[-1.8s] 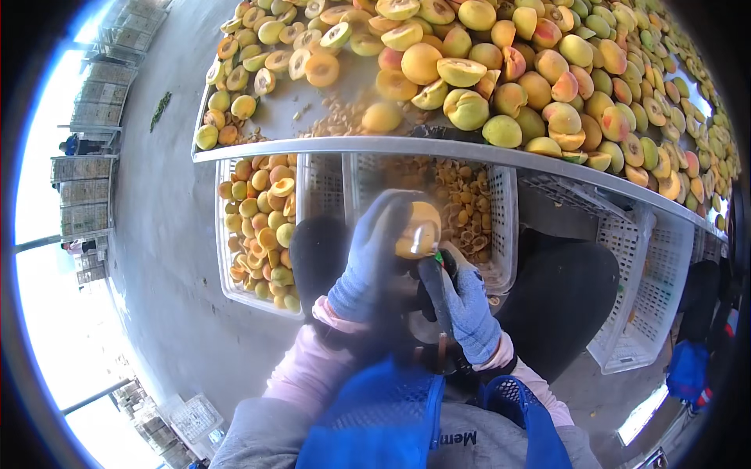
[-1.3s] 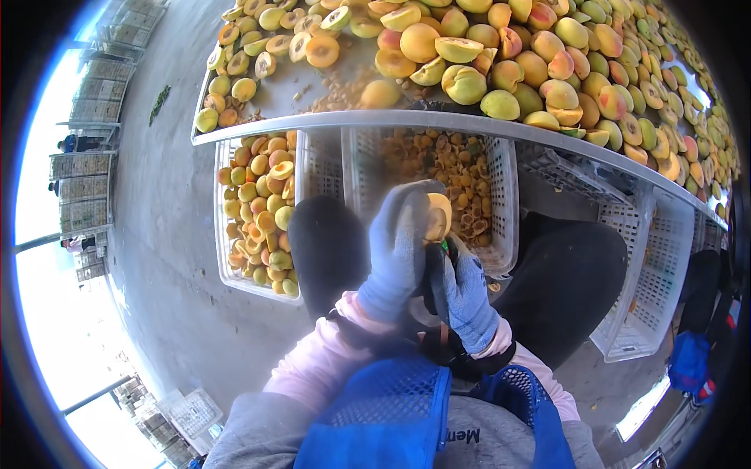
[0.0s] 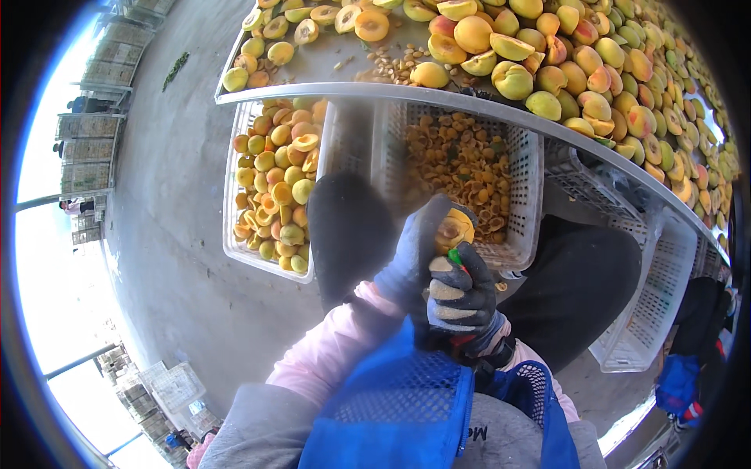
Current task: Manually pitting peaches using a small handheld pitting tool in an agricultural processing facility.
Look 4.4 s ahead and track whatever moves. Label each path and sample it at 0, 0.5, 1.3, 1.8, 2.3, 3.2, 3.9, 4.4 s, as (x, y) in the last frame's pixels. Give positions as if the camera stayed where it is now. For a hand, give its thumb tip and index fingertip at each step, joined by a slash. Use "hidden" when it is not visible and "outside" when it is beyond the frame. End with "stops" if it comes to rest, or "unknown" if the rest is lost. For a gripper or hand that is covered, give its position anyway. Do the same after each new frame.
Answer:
red and green pitting tool: (455, 258) (464, 250) (493, 229) (471, 232) (474, 235) (477, 238) (503, 245) (474, 249)
yellow peach half: (454, 230) (306, 172) hidden hidden hidden hidden hidden hidden
yellow peach half: (429, 76) (429, 76) (419, 79) (470, 197) (465, 213) (473, 209) (450, 226) (311, 154)
left hand: (448, 207)/(463, 216) (294, 166)/(303, 160) (439, 99)/(425, 67) (467, 182)/(472, 167) (459, 183)/(469, 196) (463, 183)/(473, 190) (450, 207)/(460, 208) (295, 144)/(304, 145)
right hand: (461, 244)/(464, 278) (470, 233)/(463, 256) (500, 209)/(474, 227) (463, 246)/(465, 223) (463, 248)/(458, 232) (467, 251)/(473, 229) (512, 231)/(513, 269) (480, 228)/(462, 247)

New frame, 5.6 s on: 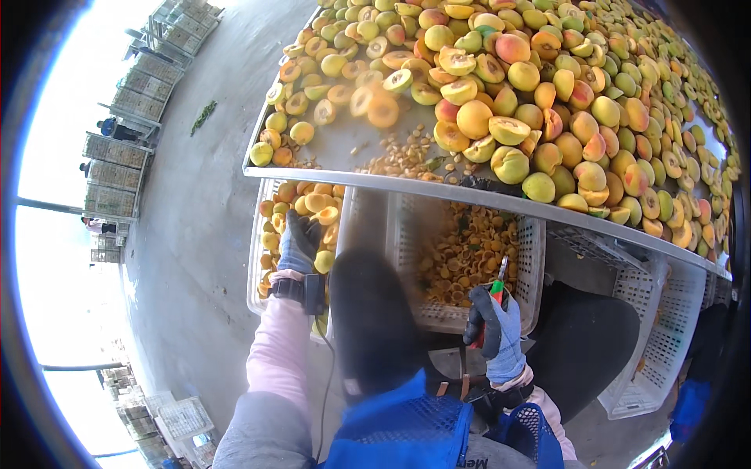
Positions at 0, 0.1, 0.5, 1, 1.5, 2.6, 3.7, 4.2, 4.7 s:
red and green pitting tool: (496, 290) (499, 289) (490, 281) (471, 291) (473, 300) (476, 308) (473, 301) (466, 338) (472, 313)
orange peach half: (383, 111) (383, 111) (387, 104) (467, 265) (467, 276) (334, 214) hidden hidden hidden
orange peach half: (451, 136) (451, 136) (451, 136) (451, 136) (451, 136) (451, 136) (467, 275) (473, 291) (355, 242)
left hand: (307, 218)/(310, 215) (305, 208)/(315, 211) (392, 118)/(375, 96) (464, 253)/(465, 242) (458, 263)/(465, 254) (330, 214)/(328, 216) (457, 266)/(464, 251) (469, 282)/(475, 272) (368, 252)/(340, 227)
right hand: (477, 290)/(477, 297) (479, 289)/(477, 295) (478, 278)/(472, 286) (462, 292)/(460, 292) (463, 307)/(465, 301) (484, 290)/(467, 309) (464, 312)/(464, 293) (474, 313)/(451, 341) (481, 298)/(475, 323)

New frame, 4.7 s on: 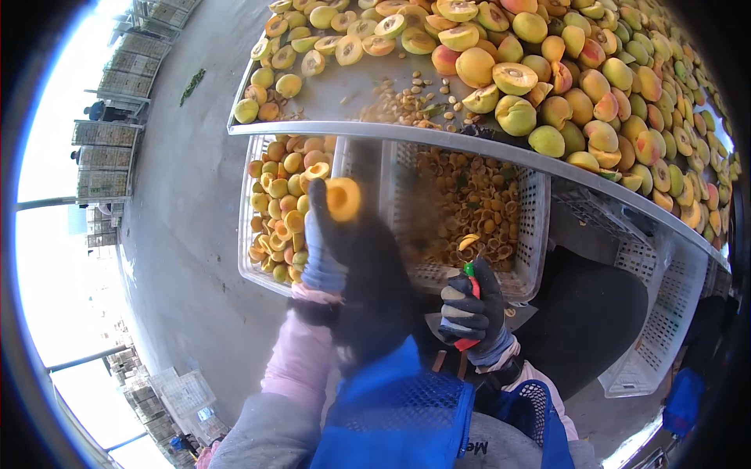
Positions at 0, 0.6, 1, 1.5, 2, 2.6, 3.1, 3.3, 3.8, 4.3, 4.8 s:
red and green pitting tool: (472, 277) (474, 269) (474, 271) (538, 230) (557, 157) (513, 219) (478, 259) (473, 268) (466, 314) (482, 298) (486, 274)
yellow-green peach: (515, 115) (526, 115) (505, 112) (513, 206) (472, 152) (457, 204) (468, 243) (467, 253) (473, 265) (486, 264) (365, 225)
yellow-green peach half: hidden hidden hidden hidden (530, 134) (516, 109) stops
left hand: (356, 209)/(325, 182) (537, 139)/(524, 90) (507, 137)/(494, 89) (505, 234)/(502, 172) (487, 140)/(479, 136) (458, 204)/(457, 180) (469, 244)/(466, 219) (462, 248)/(468, 230) (471, 259)/(477, 233) (481, 239)/(500, 256) (338, 218)/(351, 202)
right hand: (481, 260)/(475, 288) (485, 250)/(462, 266) (483, 251)/(461, 269) (532, 229)/(519, 223) (535, 149)/(528, 153) (487, 234)/(497, 204) (474, 278)/(465, 264) (472, 291)/(467, 274) (474, 289)/(451, 310) (494, 282)/(489, 321) (496, 258)/(477, 274)

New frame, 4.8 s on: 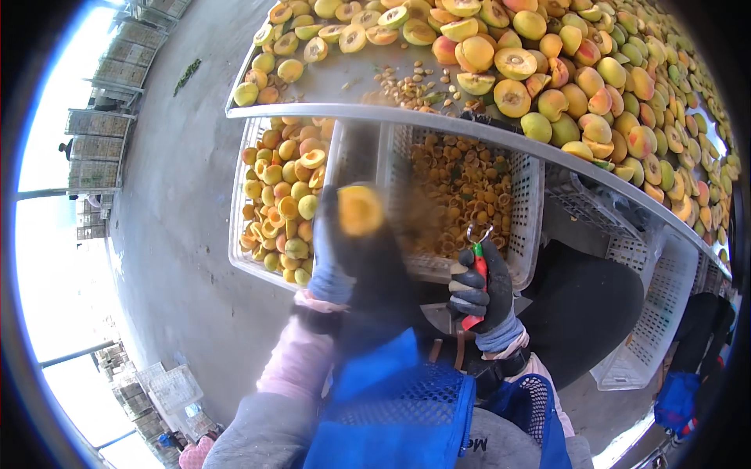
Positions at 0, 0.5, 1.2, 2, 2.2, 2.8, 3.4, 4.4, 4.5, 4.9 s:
red and green pitting tool: (479, 258) (473, 258) (512, 232) (481, 260) (482, 265) (485, 262) (506, 276) (440, 247) (430, 239) (471, 257)
yellow-green peach half: (475, 83) (475, 83) (481, 219) (480, 230) (482, 233) (485, 232) (479, 238) (388, 198) (416, 212) (407, 239)
left hand: (333, 201)/(344, 187) (479, 102)/(459, 81) (481, 216)/(478, 192) (465, 216)/(467, 209) (467, 217)/(469, 216) (473, 225)/(473, 212) (472, 217)/(482, 220) (370, 195)/(391, 181) (405, 217)/(414, 195) (378, 227)/(419, 220)
right hand: (488, 244)/(471, 257) (484, 240)/(461, 250) (495, 230)/(494, 209) (476, 269)/(477, 248) (474, 271)/(471, 254) (476, 274)/(477, 254) (514, 257)/(500, 280) (412, 260)/(424, 234) (413, 252)/(423, 223) (436, 264)/(435, 258)

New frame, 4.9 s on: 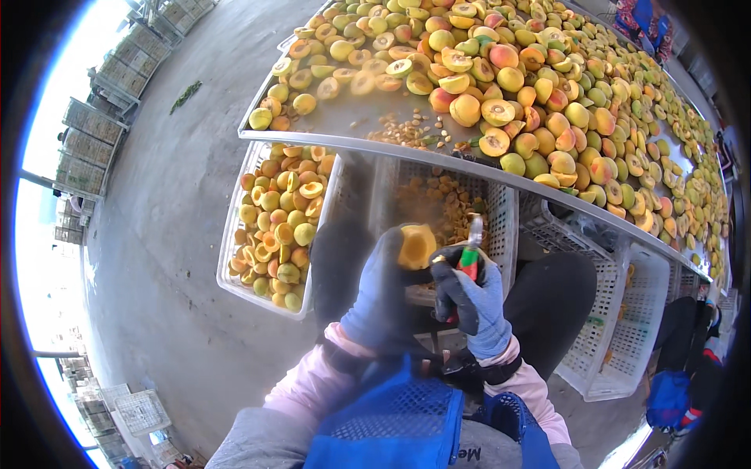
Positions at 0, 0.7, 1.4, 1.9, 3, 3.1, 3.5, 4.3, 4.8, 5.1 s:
red and green pitting tool: (469, 259) (467, 259) (474, 246) (492, 244) (462, 291) (463, 293) (473, 278) (444, 262) (469, 256) (468, 251)
yellow-green peach half: (494, 142) (494, 142) (495, 142) (494, 211) (472, 247) (469, 249) (478, 251) (432, 228) hidden hidden
yellow-green peach half: (415, 246) (274, 210) hidden hidden hidden hidden hidden hidden hidden hidden
left hand: (392, 234)/(422, 234) (265, 202)/(273, 205) (497, 153)/(481, 133) (492, 209)/(487, 191) (473, 238)/(475, 228) (468, 234)/(471, 233) (485, 244)/(490, 248) (422, 235)/(427, 217) (296, 185)/(296, 191) (440, 135)/(424, 121)
right hand: (441, 264)/(438, 261) (451, 259)/(451, 259) (469, 247)/(464, 251) (484, 246)/(474, 244) (471, 264)/(451, 288) (468, 265)/(448, 292) (479, 267)/(482, 293) (436, 266)/(439, 250) (453, 257)/(452, 257) (458, 251)/(453, 253)

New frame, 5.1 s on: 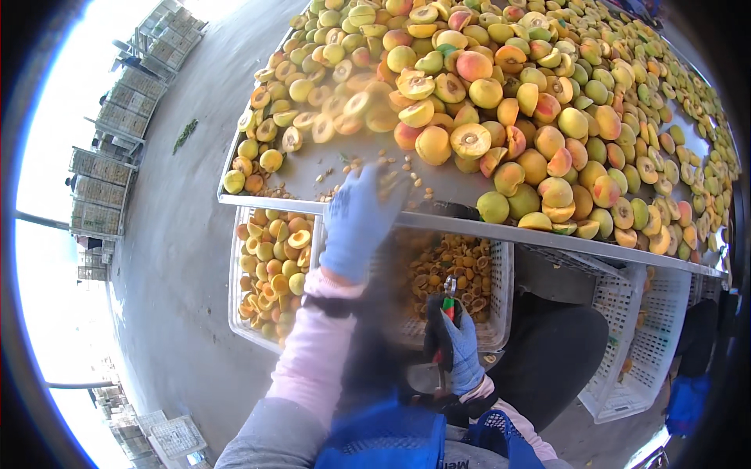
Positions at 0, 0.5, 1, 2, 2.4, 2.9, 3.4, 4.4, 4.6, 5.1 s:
red and green pitting tool: (448, 305) (459, 305) (474, 310) (490, 215) (417, 331) (424, 349) (420, 362) (446, 341) (437, 338) (430, 323)
orange peach: (433, 144) (431, 177) (436, 302) (387, 288) (406, 307) (416, 328) (421, 337) (283, 284) (274, 233) hidden
orange peach half: hidden hidden hidden (457, 182) (393, 169) (393, 169) (393, 169) (393, 169) (393, 169) (402, 167)
left hand: (401, 188)/(383, 172) (442, 198)/(419, 164) (424, 307)/(423, 263) (402, 306)/(372, 271) (390, 291)/(406, 279) (404, 319)/(416, 303) (421, 328)/(435, 319) (260, 278)/(286, 273) (264, 252)/(274, 254) (407, 178)/(397, 147)
right hand: (436, 307)/(433, 306) (450, 306)/(442, 306) (451, 326)/(449, 293) (474, 220)/(492, 188) (407, 339)/(415, 326) (406, 359)/(407, 353) (432, 345)/(427, 377) (445, 319)/(438, 317) (436, 319)/(427, 316) (435, 307)/(417, 308)

